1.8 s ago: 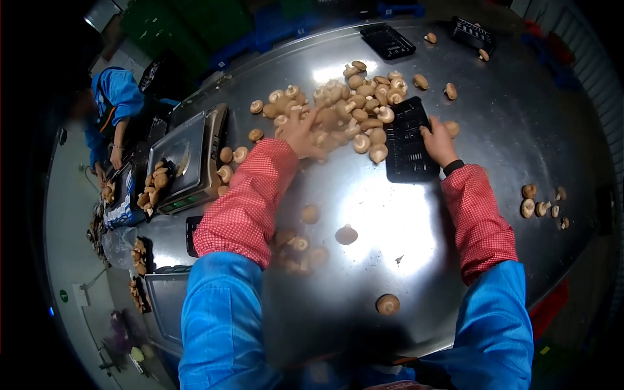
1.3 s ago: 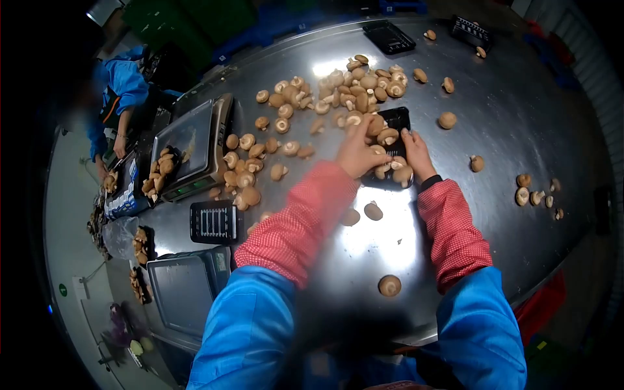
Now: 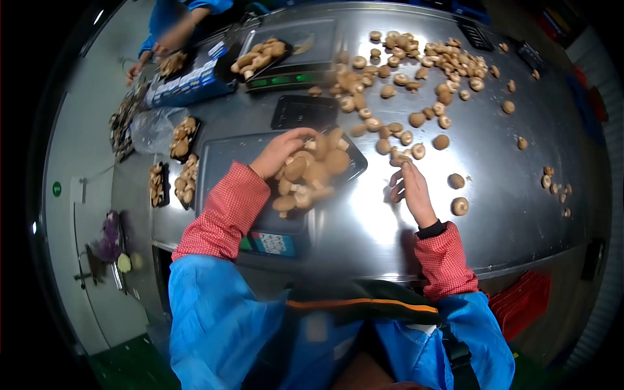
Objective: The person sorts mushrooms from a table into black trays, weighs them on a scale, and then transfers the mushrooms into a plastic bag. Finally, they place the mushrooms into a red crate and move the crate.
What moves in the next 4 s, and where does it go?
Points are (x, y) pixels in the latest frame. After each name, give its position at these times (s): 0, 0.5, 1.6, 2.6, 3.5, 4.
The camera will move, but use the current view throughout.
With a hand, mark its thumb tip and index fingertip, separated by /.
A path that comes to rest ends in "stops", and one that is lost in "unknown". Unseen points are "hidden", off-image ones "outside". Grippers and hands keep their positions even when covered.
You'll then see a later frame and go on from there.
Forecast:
black plastic tray: (320, 171) (258, 173) (259, 175) (249, 175) (265, 168) (261, 172)
left hand: (302, 141)/(316, 135) (236, 151)/(244, 141) (226, 201)/(225, 188) (229, 204)/(218, 187) (236, 200)/(232, 194) (230, 203)/(227, 188)
right hand: (407, 161)/(392, 164) (380, 145)/(391, 140) (344, 168)/(348, 160) (260, 177)/(263, 164) (287, 169)/(287, 163) (332, 168)/(331, 167)

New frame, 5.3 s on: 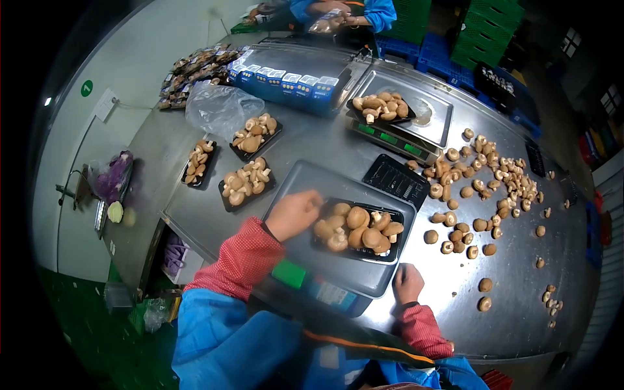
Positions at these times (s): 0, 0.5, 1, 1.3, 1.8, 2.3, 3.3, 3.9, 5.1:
left hand: (316, 210)/(318, 205) (368, 155)/(375, 126) (365, 167)/(359, 122) (409, 129)/(393, 95) (390, 155)/(386, 124) (361, 178)/(365, 163) (308, 235)/(309, 226) (313, 251)/(313, 232) (319, 244)/(323, 231)

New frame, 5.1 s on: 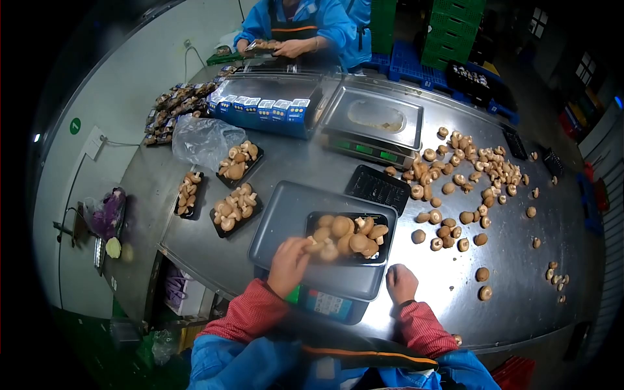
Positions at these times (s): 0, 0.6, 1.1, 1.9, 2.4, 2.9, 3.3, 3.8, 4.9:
black plastic tray: (346, 238) (342, 236) (326, 153) (287, 95) stops
left hand: (307, 256)/(309, 243) (303, 248)/(303, 235) (289, 176)/(289, 161) (272, 106)/(267, 110) (360, 123)/(360, 122) (375, 214)/(380, 207) (316, 245)/(317, 238) (262, 270)/(261, 267) (269, 114)/(264, 104)
right hand: (392, 274)/(393, 273) (391, 275)/(393, 273) (392, 274)/(394, 272) (393, 272)/(394, 270) (392, 273)/(393, 273) (425, 217)/(428, 211) (421, 176)/(420, 162) (289, 82)/(282, 71) (422, 244)/(420, 242)

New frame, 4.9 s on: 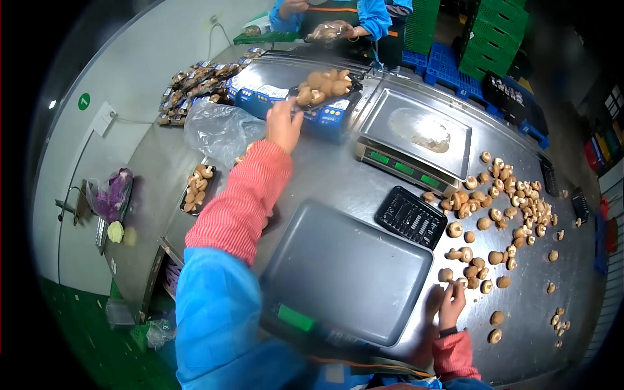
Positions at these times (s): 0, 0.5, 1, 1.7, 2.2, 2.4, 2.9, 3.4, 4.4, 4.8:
black plastic tray: (326, 90) (326, 88) (285, 73) (285, 73) (285, 73) (285, 73) (285, 73) (285, 73) (285, 73) hidden
black plastic tray: (410, 217) (410, 217) (410, 217) (410, 217) (410, 217) (410, 217) (410, 217) (406, 211) (442, 276) (477, 326)
left hand: (299, 115)/(295, 102) (305, 100)/(300, 95) (381, 127)/(383, 105) (362, 334)/(375, 321) (329, 238)/(314, 193) (333, 153)/(299, 121) (290, 98)/(256, 97) (300, 180)/(297, 158) (385, 316)/(387, 267) (473, 317)/(473, 303)
right hand: (449, 286)/(447, 284) (434, 299)/(434, 295) (435, 298)/(435, 295) (415, 236)/(419, 233) (410, 236)/(413, 232) (409, 237)/(415, 233) (408, 238)/(415, 234) (408, 237)/(412, 234) (438, 312)/(440, 316) (488, 327)/(509, 307)

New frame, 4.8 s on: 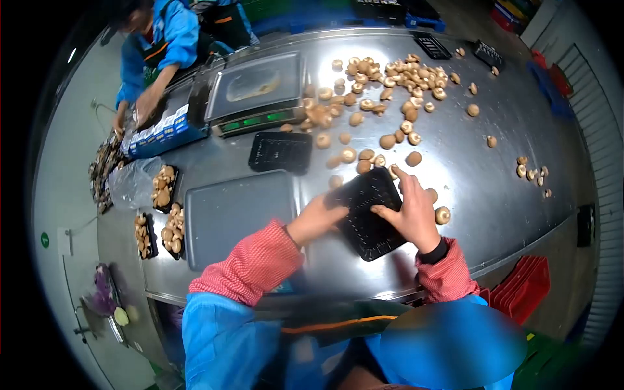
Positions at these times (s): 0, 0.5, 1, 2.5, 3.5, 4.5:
black plastic tray: (371, 214) (459, 126) (439, 111) (418, 170) (239, 215) (234, 220)
left hand: (348, 206)/(351, 193) (359, 182)/(338, 148) (387, 186)/(375, 144) (431, 173)/(408, 141) (227, 200)/(225, 183) (212, 248)/(197, 234)
right hand: (376, 209)/(391, 177) (469, 112)/(473, 107) (445, 98)/(443, 89) (438, 156)/(423, 153) (272, 219)/(274, 215) (242, 183)/(251, 173)

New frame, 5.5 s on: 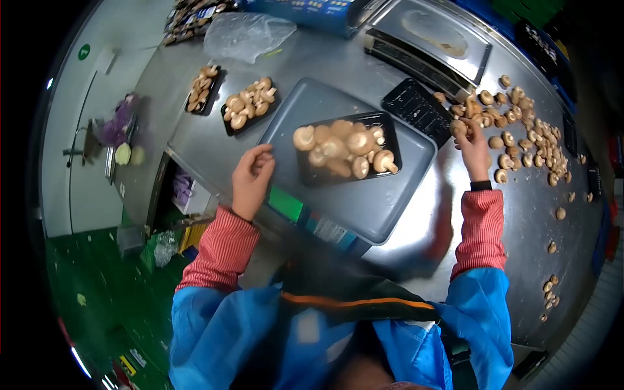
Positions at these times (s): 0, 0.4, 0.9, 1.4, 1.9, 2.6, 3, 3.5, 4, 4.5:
black plastic tray: (348, 148) (348, 148) (340, 147) (340, 80) (346, 19) outside stops
black plastic tray: (418, 111) (418, 111) (418, 111) (418, 111) (417, 107) (417, 107) (451, 107) (481, 222) (553, 223) (559, 187)
brown mushroom: (458, 128) (342, 172) (311, 163) (299, 95) (317, 30) outside outside hidden hidden hidden
left hand: (274, 163)/(270, 147) (297, 175)/(289, 164) (296, 163)/(293, 150) (291, 101)/(292, 87) (311, 39)/(306, 32) (316, 1)/(310, 3) (395, 69)/(397, 74) (486, 202)/(489, 188) (520, 137)/(515, 99) (527, 133)/(533, 102)
right hand: (457, 130)/(461, 120) (347, 182)/(342, 163) (384, 135)/(382, 126) (415, 133)/(421, 130) (416, 131)/(418, 131) (419, 130)/(420, 130) (460, 132)/(463, 133) (494, 221)/(516, 207) (566, 226)/(569, 225) (572, 184)/(575, 181)

